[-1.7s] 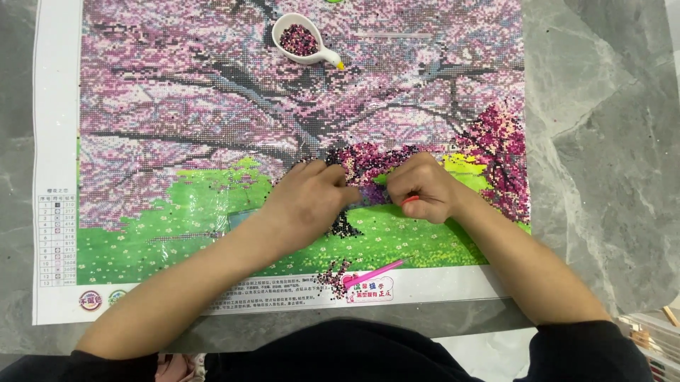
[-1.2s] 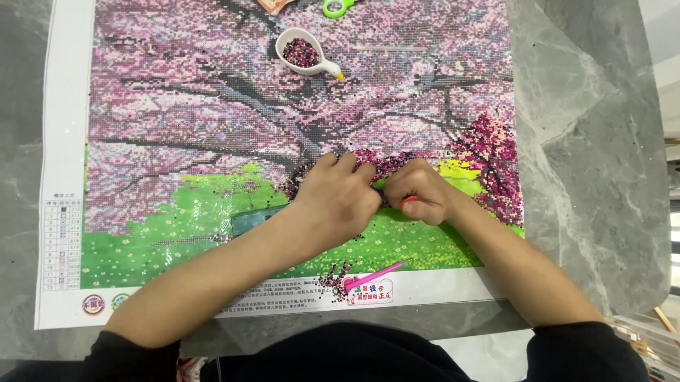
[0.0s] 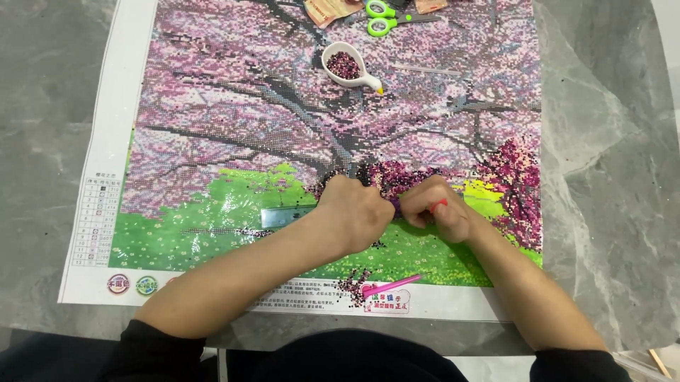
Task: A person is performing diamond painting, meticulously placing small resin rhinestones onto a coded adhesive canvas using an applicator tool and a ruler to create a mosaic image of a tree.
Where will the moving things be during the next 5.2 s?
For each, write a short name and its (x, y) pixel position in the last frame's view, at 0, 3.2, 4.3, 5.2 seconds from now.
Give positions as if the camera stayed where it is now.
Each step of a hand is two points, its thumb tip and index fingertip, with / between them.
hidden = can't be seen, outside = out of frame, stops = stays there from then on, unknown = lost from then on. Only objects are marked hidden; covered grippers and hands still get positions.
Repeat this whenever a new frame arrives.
small red applicator tool: (438, 205) (634, 281) (412, 216) (413, 213)
left hand: (373, 216)/(365, 229) (359, 216)/(346, 239) (358, 226)/(338, 214) (361, 234)/(339, 218)
right hand: (433, 209)/(425, 232) (663, 306)/(551, 198) (408, 232)/(416, 228) (410, 228)/(417, 225)

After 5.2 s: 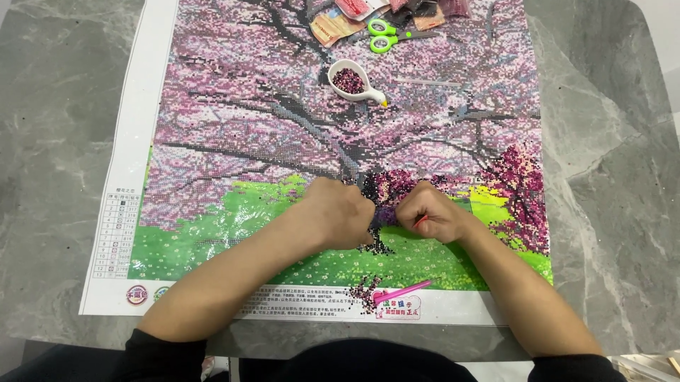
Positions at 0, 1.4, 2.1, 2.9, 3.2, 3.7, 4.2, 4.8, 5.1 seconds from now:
small red applicator tool: (421, 220) (420, 221) (422, 221) (416, 224) (406, 233) (402, 245) (403, 241) (402, 239) hidden
left hand: (371, 240)/(349, 226) (373, 238)/(354, 224) (375, 240)/(351, 227) (380, 262)/(379, 225) (379, 260)/(380, 224) (378, 261)/(379, 225) (377, 262)/(369, 234) (376, 260)/(372, 230) (377, 262)/(367, 240)
right hand: (418, 234)/(425, 231) (417, 235)/(424, 232) (419, 233)/(426, 230) (408, 238)/(425, 232) (391, 243)/(421, 234) (391, 254)/(407, 245) (395, 247)/(404, 241) (394, 250)/(412, 242) (390, 256)/(409, 244)

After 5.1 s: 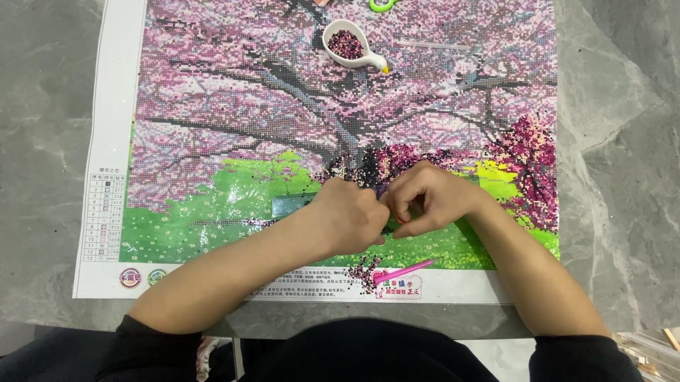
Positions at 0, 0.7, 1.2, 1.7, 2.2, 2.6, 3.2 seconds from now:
translucent blue ruler: (374, 195) (374, 195) (365, 172) (365, 171) (367, 170) (374, 189) (377, 196)
left hand: (377, 242)/(367, 220) (379, 238)/(372, 211) (372, 219)/(370, 178) (375, 209)/(364, 177) (366, 171)/(358, 183) (373, 188)/(358, 199) (382, 200)/(368, 211)
right hand: (390, 237)/(410, 224) (389, 235)/(409, 223) (406, 178)/(422, 186) (423, 126)/(415, 150) (421, 130)/(414, 152) (415, 171)/(415, 194) (403, 196)/(412, 216)

